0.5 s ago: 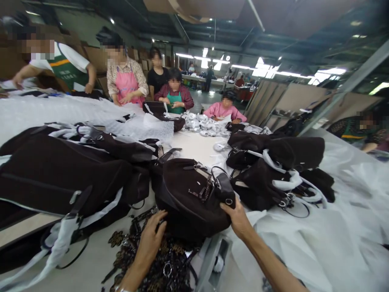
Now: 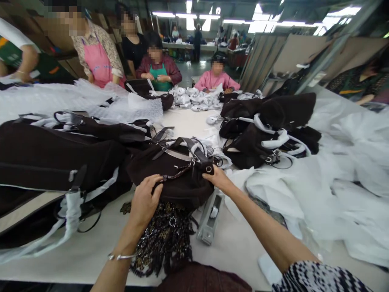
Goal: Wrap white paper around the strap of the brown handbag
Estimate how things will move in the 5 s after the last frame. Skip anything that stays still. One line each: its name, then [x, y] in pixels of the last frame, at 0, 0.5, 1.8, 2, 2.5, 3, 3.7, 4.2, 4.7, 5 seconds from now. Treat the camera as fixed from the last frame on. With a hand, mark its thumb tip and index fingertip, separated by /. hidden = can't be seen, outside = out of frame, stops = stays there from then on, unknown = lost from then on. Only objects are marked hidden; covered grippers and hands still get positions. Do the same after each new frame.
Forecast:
dark brown handbag with charm: [171, 173] [172, 181] [172, 181] [172, 181] [172, 181] [172, 181] [166, 188] [165, 184] [163, 184] [164, 189]
grey tape dispenser: [210, 217] [208, 219] [250, 213] stops
white wrapping paper sheet: hidden hidden hidden hidden hidden [239, 179] [234, 172] [198, 258] [169, 224] [174, 235]
dark braided charm: hidden hidden hidden [191, 256] [209, 225] [216, 246] stops
left hand: [161, 186]/[163, 179] [165, 210]/[167, 197] [147, 259]/[140, 240] [146, 260]/[143, 240] [157, 213]/[159, 202] [191, 177]/[193, 171] [192, 194]/[191, 197] [181, 186]/[185, 190] [181, 204]/[185, 193] [184, 219]/[172, 196]
right hand: [204, 174]/[206, 166] [209, 213]/[222, 195] [200, 232]/[200, 222] [190, 225]/[190, 212] [224, 240]/[219, 235] [240, 193]/[237, 184] [252, 162]/[248, 158] [226, 234]/[224, 219] [188, 202]/[185, 200] [191, 210]/[186, 208]

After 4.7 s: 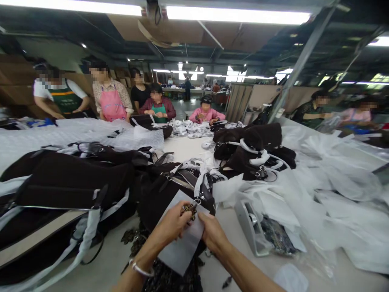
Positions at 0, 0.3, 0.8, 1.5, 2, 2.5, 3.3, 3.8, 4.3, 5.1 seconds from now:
dark brown handbag with charm: [174, 197] [174, 203] [173, 207] stops
white wrapping paper sheet: [181, 235] [187, 244] [186, 241] [195, 228] [193, 251] [202, 257] [198, 255] [193, 256] [190, 254] [190, 258]
left hand: [191, 213]/[192, 205] [194, 229]/[180, 212] [188, 222]/[188, 219] [189, 230]/[190, 216] [197, 228]/[197, 228] [194, 228]/[200, 225] [201, 227]/[198, 225] [199, 233]/[199, 226] [196, 231]/[198, 224] [202, 237]/[199, 228]
right hand: [197, 212]/[193, 213] [200, 217]/[195, 219] [200, 219]/[195, 216] [201, 223]/[198, 221] [203, 228]/[205, 223] [201, 224]/[202, 224] [203, 223]/[203, 222] [202, 221]/[206, 226] [200, 226]/[203, 227] [196, 225]/[200, 226]

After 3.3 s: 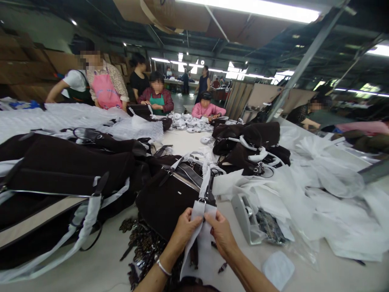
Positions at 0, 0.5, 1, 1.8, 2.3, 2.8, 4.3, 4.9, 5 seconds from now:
white wrapping paper sheet: [199, 242] [195, 243] [192, 240] [192, 244] [190, 244] [190, 238] [191, 242] [187, 241] [188, 240]
left hand: [202, 216]/[199, 214] [201, 221]/[200, 215] [198, 220]/[199, 214] [204, 225]/[200, 217] [199, 218]/[197, 217] [201, 218]/[196, 216] [199, 218]/[198, 219] stops
right hand: [205, 213]/[204, 212] [204, 211]/[207, 216] [202, 215]/[204, 216] [198, 214]/[201, 215] [199, 215]/[197, 217] [260, 226]/[260, 232] [218, 227]/[219, 233] [195, 212]/[202, 195] [201, 214]/[208, 196]

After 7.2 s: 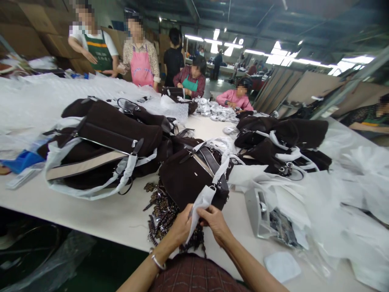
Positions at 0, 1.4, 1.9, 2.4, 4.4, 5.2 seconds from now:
white wrapping paper sheet: [199, 211] hidden hidden [198, 211] [203, 220] [203, 219]

